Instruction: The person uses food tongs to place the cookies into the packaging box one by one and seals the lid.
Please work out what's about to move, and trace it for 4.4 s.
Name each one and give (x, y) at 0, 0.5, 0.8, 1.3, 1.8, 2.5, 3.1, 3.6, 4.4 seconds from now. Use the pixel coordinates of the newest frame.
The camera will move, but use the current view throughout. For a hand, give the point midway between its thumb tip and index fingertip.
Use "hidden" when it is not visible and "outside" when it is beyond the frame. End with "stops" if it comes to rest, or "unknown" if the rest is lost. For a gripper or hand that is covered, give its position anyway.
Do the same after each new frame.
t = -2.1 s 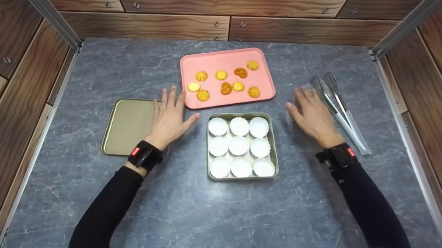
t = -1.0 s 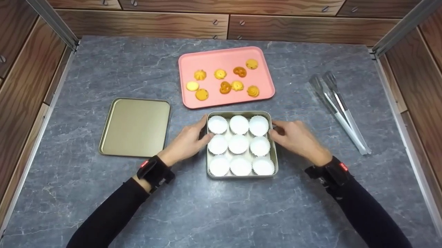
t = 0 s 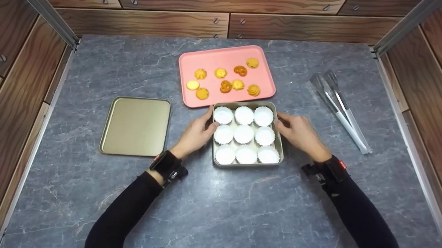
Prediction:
metal food tongs: (343, 112) (343, 112) (343, 112) (343, 112) (343, 112) (342, 113) (341, 107) (309, 108) (297, 104)
right hand: (280, 120) (280, 119) (280, 119) (330, 108) (342, 108) (342, 112) (341, 108) (307, 108) (294, 107)

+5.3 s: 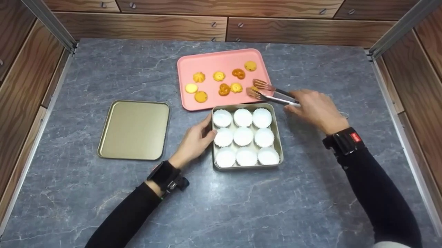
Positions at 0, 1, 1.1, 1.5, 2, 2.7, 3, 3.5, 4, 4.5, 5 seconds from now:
metal food tongs: (293, 101) (298, 104) (299, 103) (294, 109) (279, 121) (270, 123) (269, 123) (274, 120) (282, 105) (280, 98) (277, 98)
golden swirl cookie: (253, 92) (256, 89) (255, 88) (248, 91) (231, 108) (222, 117) (221, 119) stops
right hand: (292, 108) (295, 107) (295, 106) (292, 112) (279, 124) (267, 128) (265, 127) (272, 123) (280, 107) (278, 102) (275, 105)

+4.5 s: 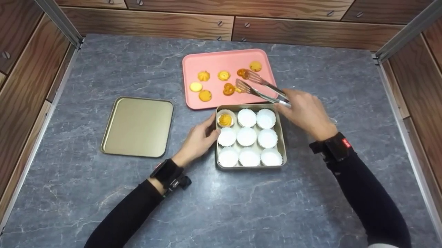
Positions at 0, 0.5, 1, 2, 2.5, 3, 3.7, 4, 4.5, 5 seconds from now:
metal food tongs: (285, 99) (282, 99) (282, 98) (284, 99) (284, 98) (283, 98) (292, 101) (297, 104) (302, 111) (300, 121)
yellow flower-shaped cookie: (240, 87) (240, 87) (240, 87) (243, 88) (240, 93) (243, 91) (251, 90) (253, 89) (253, 92) (248, 103)
right hand: (282, 103) (279, 106) (279, 105) (281, 103) (281, 104) (281, 106) (287, 105) (291, 105) (297, 112) (296, 124)

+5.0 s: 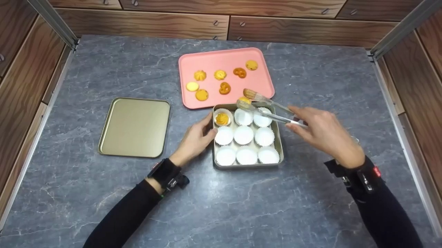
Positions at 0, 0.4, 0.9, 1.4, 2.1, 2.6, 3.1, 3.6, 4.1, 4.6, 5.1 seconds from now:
metal food tongs: (296, 118) (294, 125) (292, 127) (291, 128) (294, 111) (281, 102) (266, 85) (258, 81) (256, 82) (257, 83) (262, 83)
yellow flower-shaped cookie: (244, 102) (244, 112) (244, 115) (243, 119) stops
right hand: (292, 121) (290, 128) (289, 129) (288, 130) (296, 114) (280, 105) (270, 95) (262, 91) (260, 91) (259, 91) (264, 92)

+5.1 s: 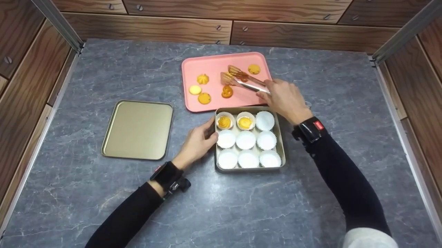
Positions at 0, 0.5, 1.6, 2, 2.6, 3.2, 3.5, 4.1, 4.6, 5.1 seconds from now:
metal food tongs: (264, 87) (276, 97) (308, 120) (313, 128) (318, 135) (314, 132) (314, 132) (310, 126) (300, 112) (286, 102)
yellow flower-shaped cookie: (227, 79) (234, 80) (256, 99) (260, 106) (263, 119) (264, 121) stops
right hand: (266, 96) (276, 101) (304, 122) (309, 130) (313, 138) (310, 136) (309, 136) (308, 129) (298, 114) (284, 107)

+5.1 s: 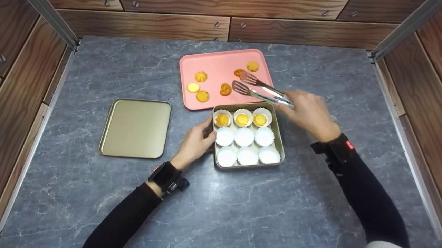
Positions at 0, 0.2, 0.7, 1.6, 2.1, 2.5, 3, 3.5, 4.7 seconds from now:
metal food tongs: (285, 100) (277, 97) (265, 96) (267, 93) (269, 93) (274, 95) (282, 102) (288, 120) (282, 141)
brown pretzel-shaped cookie: (225, 90) (225, 90) (225, 90) (229, 84) (230, 85) (232, 85) (233, 85) (233, 104) (227, 132)
right hand: (283, 105) (276, 104) (266, 103) (270, 104) (272, 104) (274, 102) (281, 106) (285, 124) (283, 145)

